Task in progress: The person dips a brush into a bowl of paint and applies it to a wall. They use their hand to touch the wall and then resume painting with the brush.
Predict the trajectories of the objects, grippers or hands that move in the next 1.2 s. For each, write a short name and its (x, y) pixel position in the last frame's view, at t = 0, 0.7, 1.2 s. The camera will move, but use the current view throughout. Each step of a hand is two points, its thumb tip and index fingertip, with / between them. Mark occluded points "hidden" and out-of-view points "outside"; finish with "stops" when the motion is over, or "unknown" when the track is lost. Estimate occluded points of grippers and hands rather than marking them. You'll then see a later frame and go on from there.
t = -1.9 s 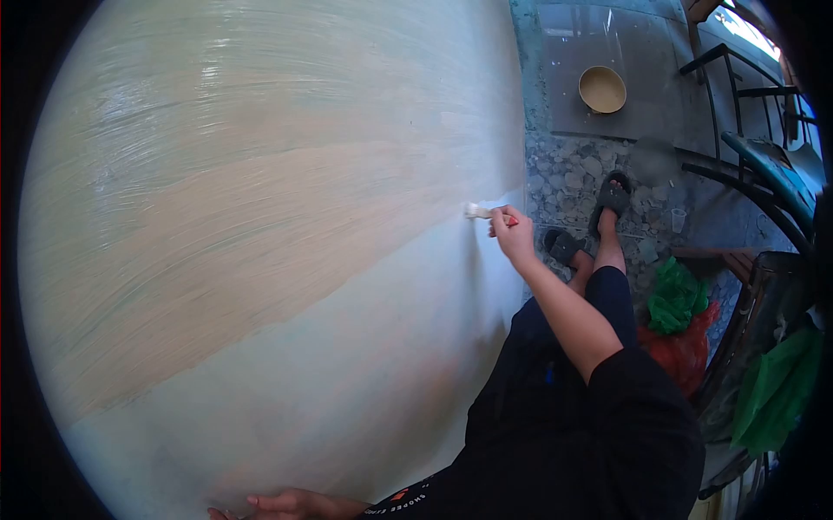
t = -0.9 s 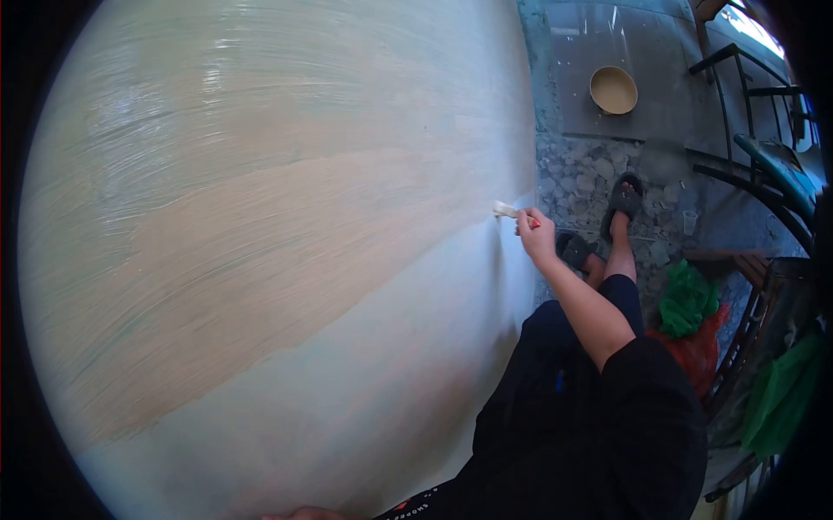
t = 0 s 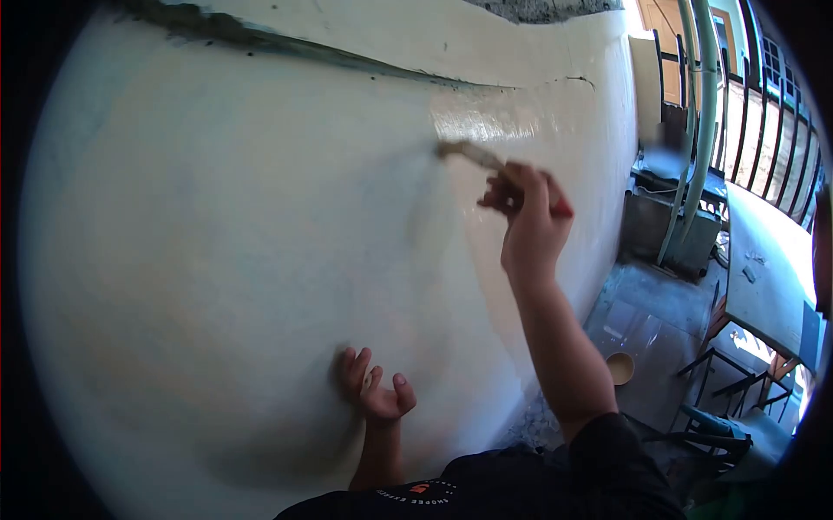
wooden paintbrush with red tip: (505, 170) (495, 177) (486, 168)
left hand: (396, 377)/(375, 366) (342, 378)/(314, 360) (325, 393)/(300, 377)
right hand: (529, 170)/(510, 166) (522, 182)/(510, 181) (509, 169)/(496, 169)

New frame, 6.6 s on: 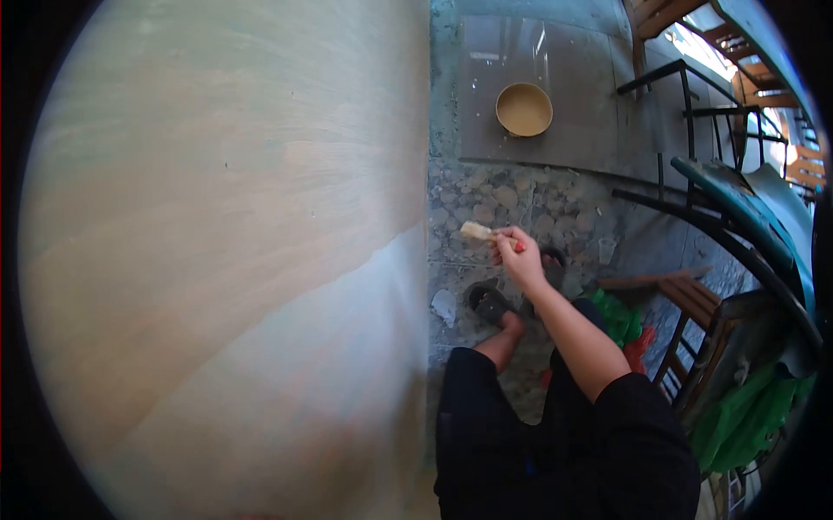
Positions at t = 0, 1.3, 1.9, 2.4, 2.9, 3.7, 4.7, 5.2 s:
wooden paintbrush with red tip: (492, 237) (525, 115) (528, 109) (540, 135) (548, 139) (547, 131) (488, 146) (398, 250)
left hand: (255, 510)/outside (262, 457)/(253, 488) (266, 439)/(255, 475) (277, 452)/(267, 484) (287, 460)/(282, 493) (308, 472)/(308, 495) (485, 292)/(481, 281) (497, 312)/(493, 299)
right hand: (505, 226)/(499, 225) (521, 117)/(523, 113) (529, 103)/(532, 104) (544, 139)/(544, 133) (551, 141)/(551, 138) (562, 126)/(557, 131) (511, 150)/(505, 156) (419, 247)/(408, 245)

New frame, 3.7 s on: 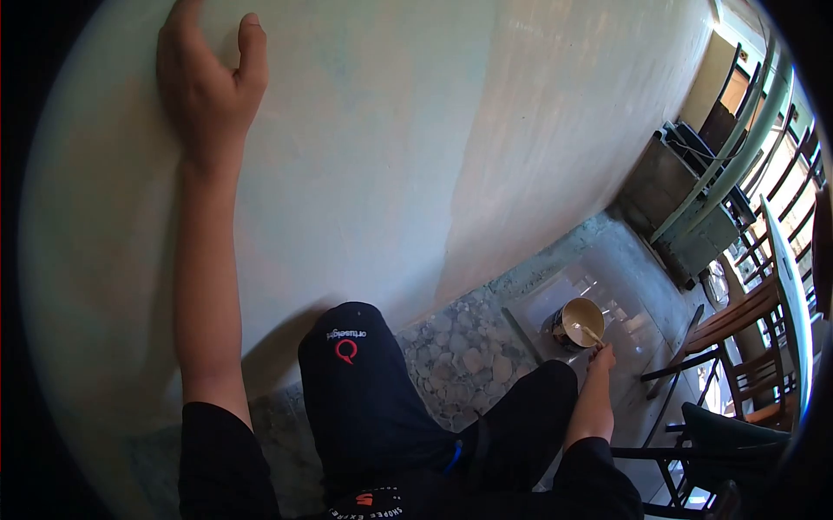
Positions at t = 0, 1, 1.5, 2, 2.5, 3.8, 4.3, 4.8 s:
wooden paintbrush with red tip: (595, 338) (580, 280) (471, 242) (463, 269) (472, 240) (467, 311) (482, 270) (457, 307)
left hand: (259, 9)/outside (452, 385)/(453, 376) (419, 425)/(421, 416) (403, 419)/(407, 409) (406, 413)/(410, 408) (423, 422)/(438, 415) (396, 440)/(398, 425) (387, 419)/(393, 407)
right hand: (609, 342)/(602, 343) (591, 298)/(584, 296) (491, 257)/(480, 251) (477, 270)/(466, 270) (489, 251)/(479, 247) (477, 315)/(470, 314) (496, 285)/(487, 279) (464, 307)/(457, 305)

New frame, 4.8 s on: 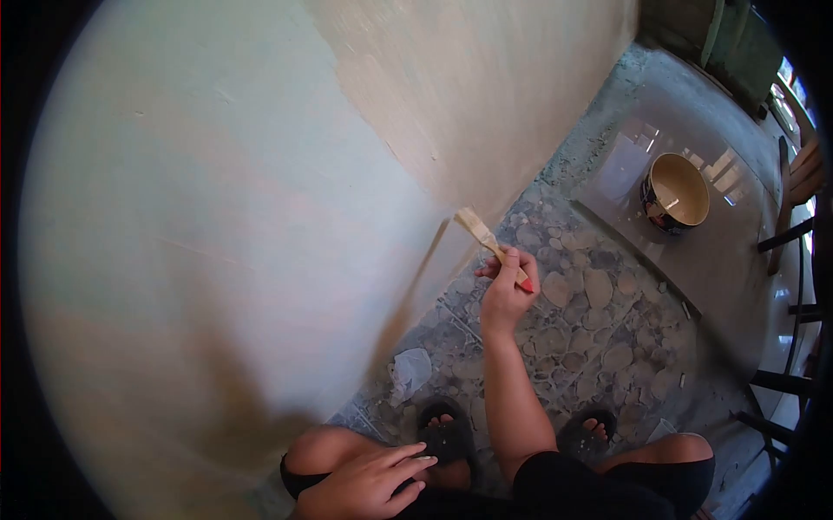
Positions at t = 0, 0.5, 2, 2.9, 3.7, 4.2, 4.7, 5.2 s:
wooden paintbrush with red tip: (495, 247) (437, 133) (493, 257) (497, 252) (504, 262) (493, 264) (472, 186) (502, 268)
left hand: (420, 486)/(430, 461) (428, 473)/(437, 451) (452, 471)/(469, 449) (452, 472)/(469, 450) (444, 482)/(460, 459) (436, 494)/(448, 473) (431, 502)/(442, 481) (437, 506)/(452, 483)
right hand: (505, 244)/(494, 245) (468, 137)/(440, 135) (497, 254)/(489, 257) (505, 250)/(496, 252) (511, 259)/(503, 262) (506, 266)/(499, 268) (502, 186)/(481, 188) (512, 266)/(505, 268)

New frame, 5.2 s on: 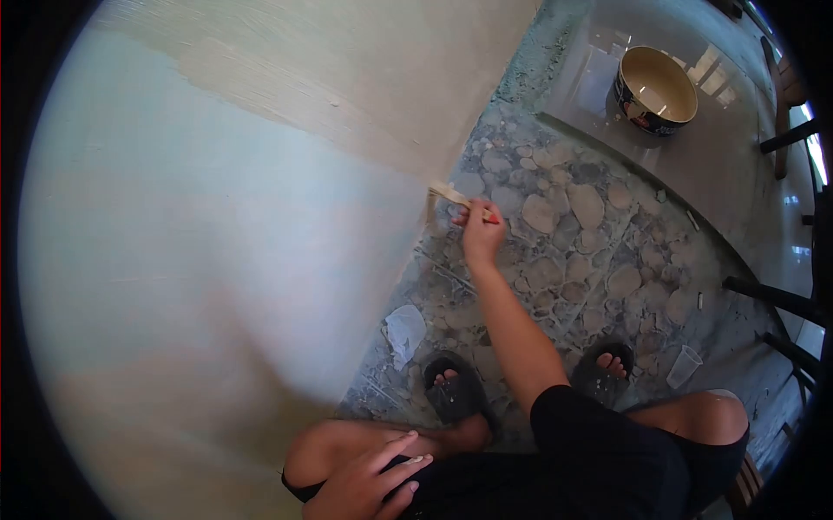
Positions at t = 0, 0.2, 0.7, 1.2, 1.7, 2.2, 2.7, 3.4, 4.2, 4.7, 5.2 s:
wooden paintbrush with red tip: (465, 203) (465, 202) (447, 195) (439, 187) (456, 213) (443, 186) (464, 212) (456, 213) (452, 215) (434, 190) (451, 219)
right hand: (476, 199)/(469, 203) (472, 196)/(466, 201) (462, 191)/(454, 195) (450, 180)/(438, 185) (468, 208)/(461, 213) (471, 186)/(457, 188) (472, 207)/(465, 212) (467, 207)/(461, 212) (465, 208)/(457, 215) (455, 190)/(443, 196) (454, 213)/(449, 222)

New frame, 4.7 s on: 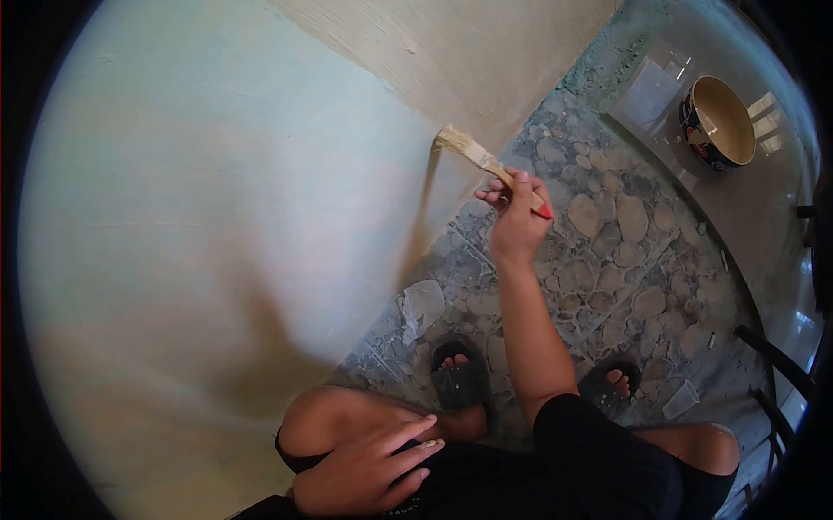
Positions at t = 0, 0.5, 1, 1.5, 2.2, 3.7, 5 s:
wooden paintbrush with red tip: (496, 169) (499, 202) (493, 193) (492, 184) (494, 214) (492, 213) (481, 209)
left hand: (422, 473)/(436, 447) (422, 475)/(436, 449) (422, 475)/(437, 450) (420, 476)/(437, 452) (419, 479)/(435, 454) (421, 461)/(445, 432) (432, 454)/(455, 426)
right hand: (519, 174)/(504, 177) (504, 197)/(496, 204) (511, 188)/(500, 192) (505, 177)/(491, 182) (502, 208)/(494, 214) (503, 212)/(494, 211) (493, 206)/(481, 206)

